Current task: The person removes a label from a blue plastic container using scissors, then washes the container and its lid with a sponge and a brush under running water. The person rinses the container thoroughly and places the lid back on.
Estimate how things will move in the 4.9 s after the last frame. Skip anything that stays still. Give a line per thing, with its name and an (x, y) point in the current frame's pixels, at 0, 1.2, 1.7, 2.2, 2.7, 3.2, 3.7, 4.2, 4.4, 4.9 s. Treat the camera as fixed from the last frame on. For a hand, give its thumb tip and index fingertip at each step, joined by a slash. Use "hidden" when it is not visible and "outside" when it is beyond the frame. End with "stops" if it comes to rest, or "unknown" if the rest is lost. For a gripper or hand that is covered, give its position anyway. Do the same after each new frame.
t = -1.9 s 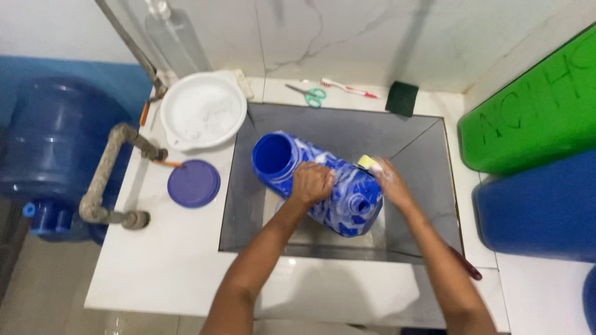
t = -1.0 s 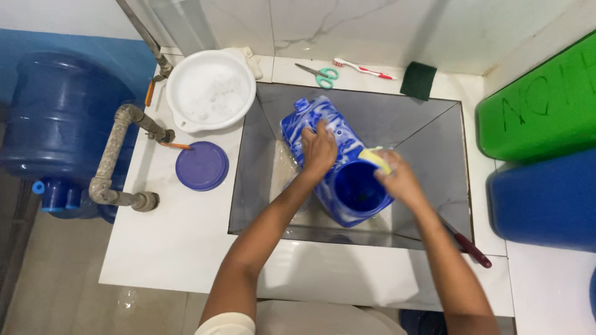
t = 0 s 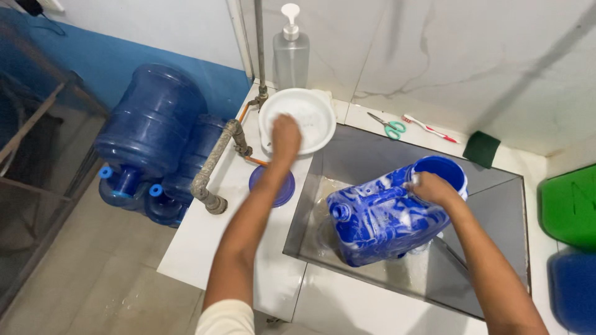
blue plastic jug: (391, 214) (387, 218) (381, 212) (383, 209) (380, 206) (382, 208) (387, 208) (377, 210) (375, 211) (359, 227)
yellow and green sponge: hidden (393, 152) (393, 143) (398, 147) (348, 135) (296, 123) stops
red and white toothbrush: (431, 129) (431, 129) (431, 129) (431, 129) (431, 129) (431, 129) (432, 140) (333, 134) (372, 149) (498, 199)
left hand: (290, 125)/(290, 125) (377, 195)/(365, 185) (369, 192)/(358, 183) (364, 189)/(355, 181) (367, 190)/(357, 180) (366, 190)/(357, 180) (363, 192)/(357, 179) (362, 203)/(357, 188) (362, 207)/(360, 191) (288, 211)/(287, 195)
right hand: (402, 188)/(412, 186) (403, 149)/(389, 146) (397, 144)/(391, 142) (400, 145)/(398, 143) (383, 135)/(390, 145) (362, 139)/(360, 140) (444, 150)/(443, 149) (346, 135)/(348, 136) (316, 122)/(316, 123) (514, 226)/(505, 208)

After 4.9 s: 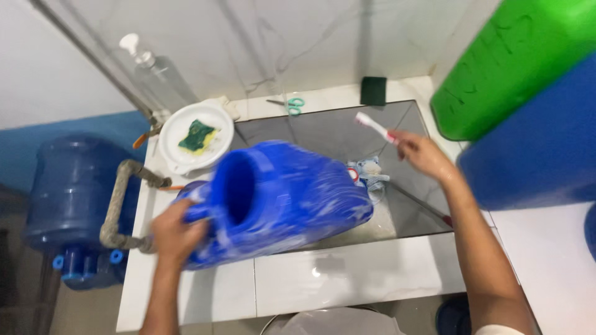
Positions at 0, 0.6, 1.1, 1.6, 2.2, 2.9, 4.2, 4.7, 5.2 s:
blue plastic jug: (275, 203) (237, 209) (214, 203) (207, 218) (250, 212) (237, 210) (275, 191) (304, 179) (311, 175)
red and white toothbrush: (380, 129) (359, 185) (354, 166) (345, 182) (364, 182) (360, 163) (344, 111) (330, 96) (330, 96)
long bottle brush with maroon handle: (419, 201) (419, 201) (419, 201) (419, 201) (419, 201) (419, 201) (419, 201) (419, 201) (391, 162)
left hand: (202, 218)/(196, 204) (126, 204)/(130, 207) (118, 216)/(120, 220) (112, 224)/(114, 226) (139, 206)/(141, 212) (130, 212)/(132, 218) (182, 195)/(173, 188) (277, 173)/(270, 174) (290, 168)/(282, 169)
right hand: (400, 146)/(390, 134) (390, 198)/(371, 177) (371, 185)/(363, 172) (351, 192)/(347, 180) (390, 184)/(366, 168) (380, 170)/(367, 162) (363, 121)/(354, 111) (412, 187)/(427, 176) (408, 144)/(413, 143)

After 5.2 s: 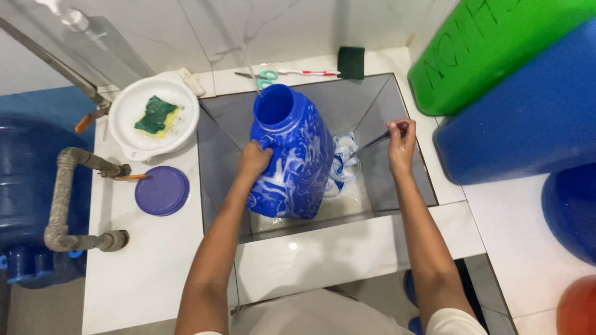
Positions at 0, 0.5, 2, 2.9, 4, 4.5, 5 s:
blue plastic jug: (292, 156) (286, 154) (306, 160) (298, 159) (304, 158) (306, 161) (306, 155)
long bottle brush with maroon handle: (374, 141) (495, 61) (353, 169) (346, 157) (355, 131) (408, 88) (348, 136)
left hand: (269, 150)/(260, 151) (273, 139)/(267, 138) (296, 164)/(295, 157) (295, 162)/(290, 153) (301, 155)/(297, 147) (299, 150)/(297, 147) (303, 147)/(301, 146)
right hand: (392, 122)/(397, 122) outside (369, 144)/(373, 153) (345, 135)/(348, 146) (383, 70)/(394, 85) outside/(482, 11) (357, 96)/(364, 111)

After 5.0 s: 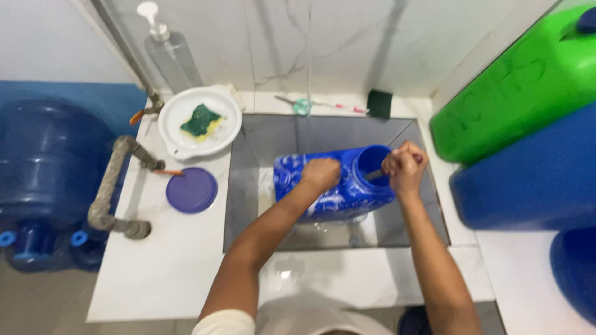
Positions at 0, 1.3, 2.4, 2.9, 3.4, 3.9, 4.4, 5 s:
blue plastic jug: (335, 184) (347, 188) (339, 182) (340, 190) (323, 186) (318, 188) (302, 223) (297, 224)
long bottle brush with maroon handle: (380, 172) (433, 142) (402, 167) (536, 165) (473, 202) (393, 213) stops
left hand: (334, 176)/(331, 175) (346, 175)/(346, 175) (342, 178)/(337, 174) (344, 175)/(342, 175) (320, 176)/(318, 173) (316, 180)/(308, 171) (297, 234)/(290, 223) (215, 196)/(171, 184)
right hand: (402, 137)/(407, 151) (463, 77)/(460, 97) (436, 135)/(432, 145) outside (552, 173)/(530, 184) (387, 164)/(384, 160) (308, 122)/(306, 127) (232, 125)/(236, 132)

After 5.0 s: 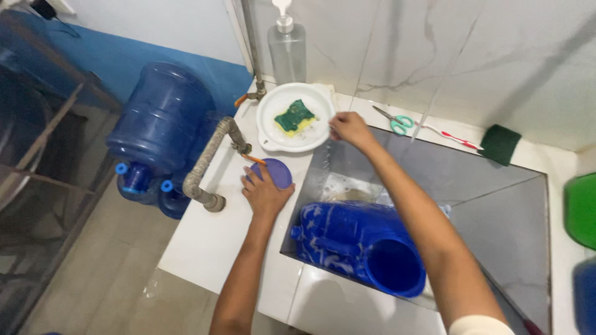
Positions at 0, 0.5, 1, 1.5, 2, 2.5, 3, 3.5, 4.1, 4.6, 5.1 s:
blue plastic jug: (361, 246) (361, 246) (361, 246) (361, 246) (361, 246) (361, 246) (382, 213) (379, 203) (406, 200) (400, 197) (392, 196)
yellow and green sponge: (295, 117) (311, 105) (361, 168) (379, 149) (348, 148) (296, 120) stops
round purple-blue lid: (271, 175) (306, 175) (355, 157) (365, 164) (341, 159) (275, 167) (274, 173) stops
left hand: (295, 189)/(260, 164) (289, 169)/(317, 169) (350, 162)/(350, 156) (353, 158)/(363, 154) (336, 156)/(346, 153) (286, 190)/(288, 185) (379, 209)/(371, 197) (372, 190)/(365, 190) (414, 177)/(407, 162) (395, 183)/(389, 171) (388, 177)/(375, 171)
right hand: (332, 121)/(332, 129) (317, 107)/(318, 92) (354, 188)/(366, 166) (383, 159)/(380, 143) (355, 162)/(351, 142) (380, 128)/(375, 134) (408, 135)/(406, 138) (418, 134)/(415, 139) (421, 134)/(414, 141) (422, 130)/(413, 129) (469, 141)/(469, 135)

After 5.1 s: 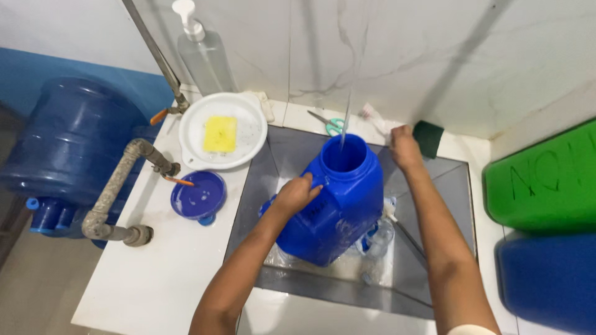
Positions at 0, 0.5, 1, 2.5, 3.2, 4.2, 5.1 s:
blue plastic jug: (331, 203) (364, 216) (369, 212) (367, 227) (337, 209) (321, 216) (324, 218)
red and white toothbrush: (380, 127) (392, 218) (398, 215) (399, 230) (368, 232) (361, 268) (385, 127)
left hand: (321, 186)/(309, 181) (370, 213)/(361, 203) (373, 211)/(368, 200) (379, 224)/(372, 214) (327, 196)/(318, 196) (311, 181)/(314, 190) (311, 209)/(309, 210)
right hand: (394, 139)/(393, 134) (404, 261)/(400, 230) (411, 263)/(406, 232) (413, 265)/(405, 233) (387, 262)/(375, 236) (377, 292)/(367, 269) (381, 132)/(378, 119)

